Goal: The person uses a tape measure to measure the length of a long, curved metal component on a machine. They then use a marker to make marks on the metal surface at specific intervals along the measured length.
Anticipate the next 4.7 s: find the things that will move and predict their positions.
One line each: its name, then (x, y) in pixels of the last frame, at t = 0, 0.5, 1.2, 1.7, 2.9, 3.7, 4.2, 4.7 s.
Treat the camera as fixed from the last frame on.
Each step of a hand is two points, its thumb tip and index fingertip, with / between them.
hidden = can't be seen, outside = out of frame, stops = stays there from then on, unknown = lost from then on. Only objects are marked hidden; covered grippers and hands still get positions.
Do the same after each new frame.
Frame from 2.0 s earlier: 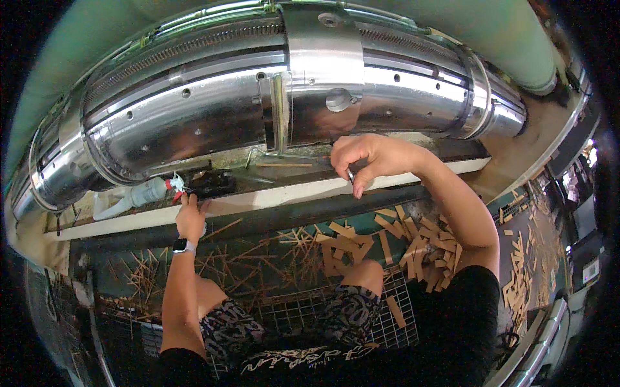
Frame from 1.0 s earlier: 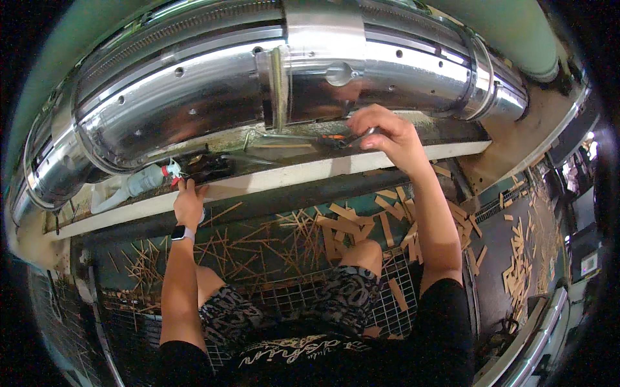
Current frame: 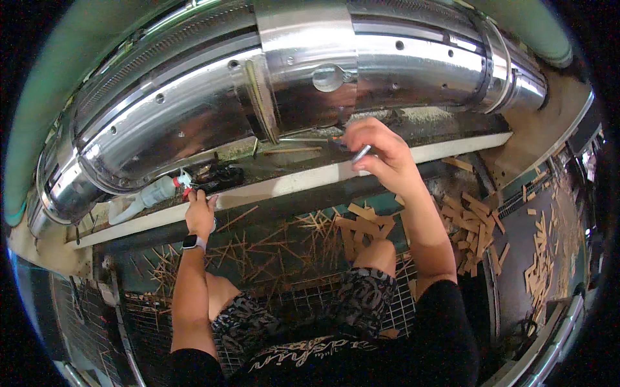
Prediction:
silver L-shaped hex key: (360, 153) (360, 160) (353, 147) (351, 132) (355, 138) (353, 126) (332, 139) (361, 116)
right hand: (349, 167)/(353, 147) (347, 171)/(351, 136) (347, 151)/(345, 124) (349, 137)/(345, 126) (363, 131)/(342, 130) (363, 106)/(364, 120) (342, 146)/(324, 125) (367, 108)/(349, 141)

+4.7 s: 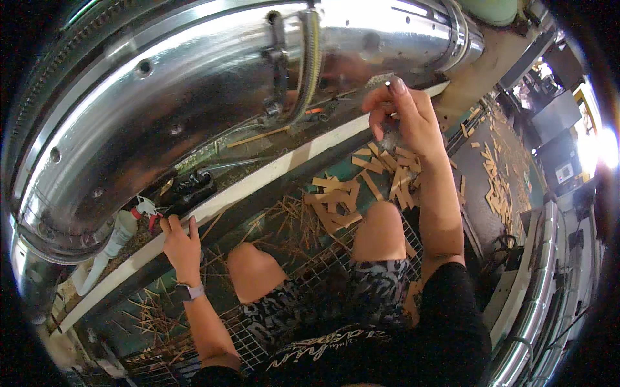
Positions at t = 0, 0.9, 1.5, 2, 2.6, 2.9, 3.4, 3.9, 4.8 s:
silver L-shaped hex key: (386, 85) (361, 129) (352, 128) (350, 109) (337, 105) (332, 132) (318, 137) (339, 109) (347, 98)
left hand: (191, 219)/(175, 218) (188, 216)/(168, 212) (194, 221)/(173, 215) (193, 223)/(172, 219) (195, 210)/(172, 219) stops
right hand: (399, 78)/(367, 111) (365, 144)/(376, 127) (331, 128)/(331, 115) (363, 113)/(361, 120) (349, 106)/(354, 110) (339, 120)/(322, 142) (331, 118)/(315, 131) (347, 113)/(348, 128) (353, 96)/(362, 91)

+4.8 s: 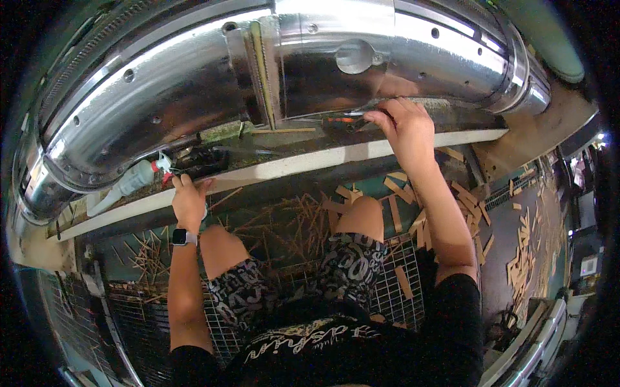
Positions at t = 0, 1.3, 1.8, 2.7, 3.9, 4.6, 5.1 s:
silver L-shaped hex key: (366, 115) (352, 120) (353, 123) (344, 130) (379, 137) (362, 136) (360, 122)
right hand: (372, 114)/(386, 111) (358, 122)/(375, 128) (362, 129)/(370, 130) (357, 139)/(355, 133) (366, 138)/(364, 130) (339, 131)/(334, 119) (333, 119)/(332, 109)

